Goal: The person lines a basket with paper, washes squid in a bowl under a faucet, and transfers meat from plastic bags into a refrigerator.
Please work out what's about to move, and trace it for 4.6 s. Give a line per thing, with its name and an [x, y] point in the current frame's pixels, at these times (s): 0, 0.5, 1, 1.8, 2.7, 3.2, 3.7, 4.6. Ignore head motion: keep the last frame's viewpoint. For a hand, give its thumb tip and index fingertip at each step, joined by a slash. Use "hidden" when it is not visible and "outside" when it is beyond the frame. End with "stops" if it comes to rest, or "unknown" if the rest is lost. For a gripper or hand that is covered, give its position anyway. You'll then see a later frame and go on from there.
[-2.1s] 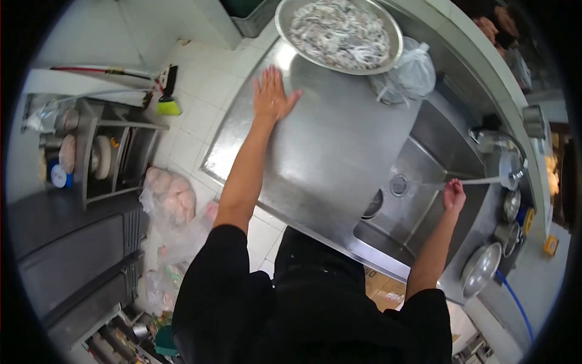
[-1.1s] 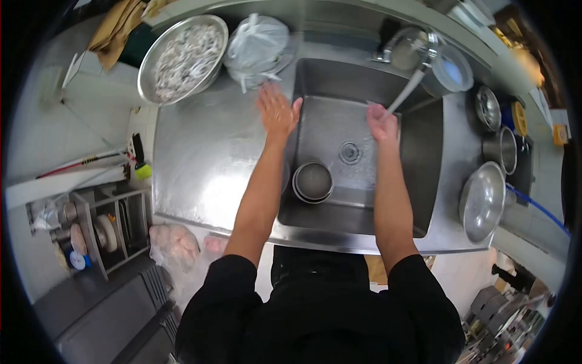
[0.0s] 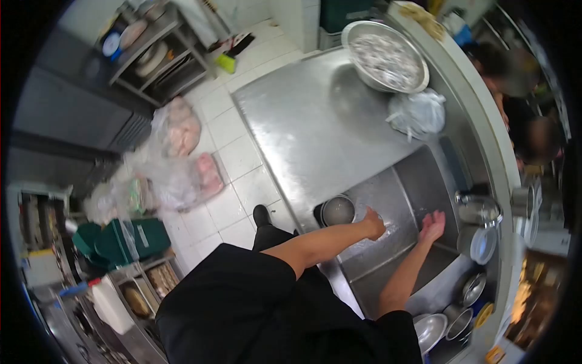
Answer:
left hand: [372, 234]/[375, 231] [292, 208]/[295, 208] [182, 195]/[183, 196] [179, 182]/[183, 180] [153, 137]/[159, 141] [151, 136]/[155, 136] [103, 195]/[107, 195] [101, 173]/[111, 177]
right hand: [437, 214]/[439, 211] [351, 198]/[348, 205] [246, 111]/[252, 113] [173, 92]/[166, 91] [150, 94]/[151, 92] [139, 104]/[141, 105] [113, 127]/[115, 128] [96, 167]/[96, 171]

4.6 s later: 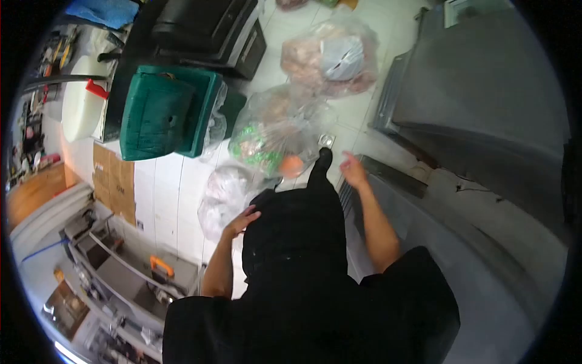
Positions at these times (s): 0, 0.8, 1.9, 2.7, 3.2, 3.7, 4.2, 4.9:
clear bag of groceries with green packets: [277, 132] [274, 134] [268, 160] [281, 160] [275, 162] [269, 176] [330, 111] [330, 111]
left hand: [261, 214]/[254, 207] [270, 214]/[261, 209] [298, 218]/[295, 217] [276, 223]/[275, 223] [278, 239]/[278, 239] [258, 237]/[259, 236] [252, 168]/[254, 158] [414, 152]/[421, 140]
right hand: [342, 165]/[344, 150] [308, 154]/[307, 151] [288, 228]/[288, 225] [314, 166]/[325, 155] [292, 207]/[300, 199] [284, 224]/[287, 222] [388, 137]/[396, 127] unknown

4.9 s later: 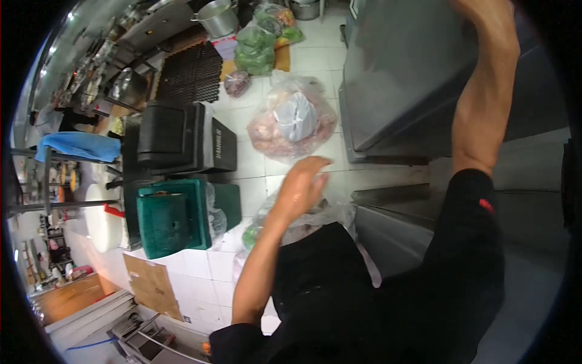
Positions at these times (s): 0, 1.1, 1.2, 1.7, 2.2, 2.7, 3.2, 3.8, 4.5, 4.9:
gray refrigerator door: [353, 68] [415, 53] [417, 47] outside outside outside outside [331, 47] stops
left hand: [324, 180]/[326, 167] [207, 100]/[212, 95] [203, 93]/[208, 89] [234, 13]/[223, 4] outside outside outside [237, 55]/[240, 56] [233, 60]/[249, 54] [231, 66]/[247, 59]
right hand: outside [440, 13]/[458, 8] [436, 9]/[453, 1] [221, 24]/[221, 18] [312, 166]/[311, 165] [315, 168]/[318, 164] [248, 114]/[251, 117] [261, 149]/[266, 154] [292, 119]/[296, 125] [295, 123]/[295, 124]

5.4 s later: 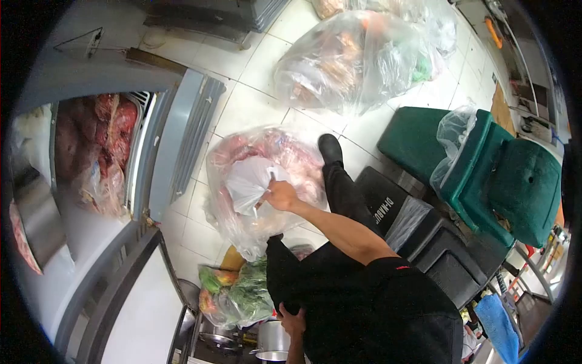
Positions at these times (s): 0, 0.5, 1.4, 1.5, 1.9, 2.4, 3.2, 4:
small white plastic bag: [253, 184] [373, 40] [358, 15] [358, 16] [356, 17] [355, 25] stops
large clear bag of meat: [266, 184] [266, 184] [266, 184] [266, 184] [266, 184] [266, 184] [261, 193] [252, 197]
left hand: [303, 307]/[279, 303] [307, 297]/[282, 292] [319, 275]/[295, 275] [318, 276]/[294, 275] [318, 280]/[294, 277] [316, 282]/[293, 277] [226, 230]/[226, 229] [212, 205]/[199, 193]
right hand: [265, 194]/[272, 194] [411, 34]/[409, 45] [370, 43]/[373, 43] [369, 44]/[372, 41] [368, 51]/[367, 39] [358, 63]/[360, 49] [262, 246]/[259, 221] [295, 183]/[294, 179]

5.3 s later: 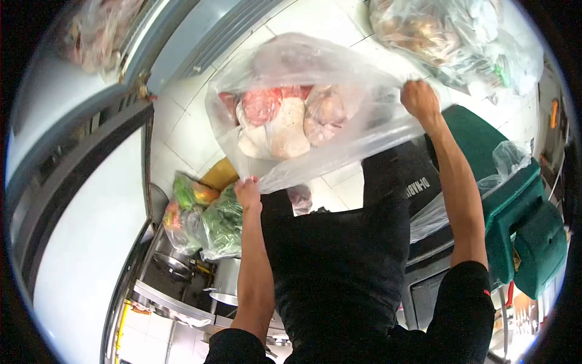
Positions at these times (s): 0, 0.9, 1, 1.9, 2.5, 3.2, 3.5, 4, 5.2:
large clear bag of meat: [300, 114] [390, 91] [376, 85] [314, 80] [318, 71] stops
large packet of pink meat: [262, 105] [262, 105] [262, 105] [262, 105] [307, 51] [319, 43] [320, 72] [388, 138] [484, 201]
small packet of pink meat: hidden hidden hidden hidden hidden [335, 75] [316, 103] [283, 163] [220, 230]
left hand: [252, 178]/[256, 181] [276, 113]/[270, 116] [268, 115]/[261, 117] [293, 39]/[290, 25] [296, 78]/[296, 65] [331, 83]/[323, 80] [312, 112]/[307, 114] [266, 193]/[266, 188] [216, 235]/[212, 228]
right hand: [404, 90]/[408, 94] [471, 137]/[470, 145] [452, 119]/[455, 120] [370, 32]/[392, 21] [319, 57]/[321, 57] [334, 50]/[345, 43] [339, 78]/[344, 75] [476, 133]/[443, 108] [534, 229]/[523, 184]

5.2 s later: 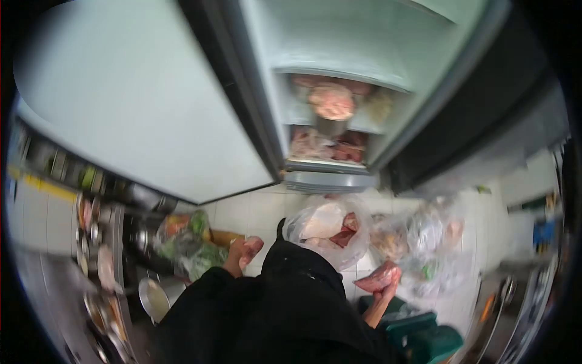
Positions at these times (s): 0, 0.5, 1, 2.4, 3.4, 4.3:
large packet of pink meat: [378, 278] [374, 258] [368, 260] [356, 251] hidden hidden
small packet of pink meat: [251, 248] [250, 249] [243, 259] hidden hidden hidden
left hand: [249, 247]/[246, 244] [248, 251]/[245, 249] [242, 261]/[239, 262] [344, 215]/[340, 213] [542, 172]/[550, 163] [546, 195]/[550, 185]
right hand: [397, 273]/[394, 267] [380, 248]/[386, 240] [376, 253]/[376, 247] [372, 318]/[373, 315] [472, 303]/[470, 301] [445, 340]/[443, 339]

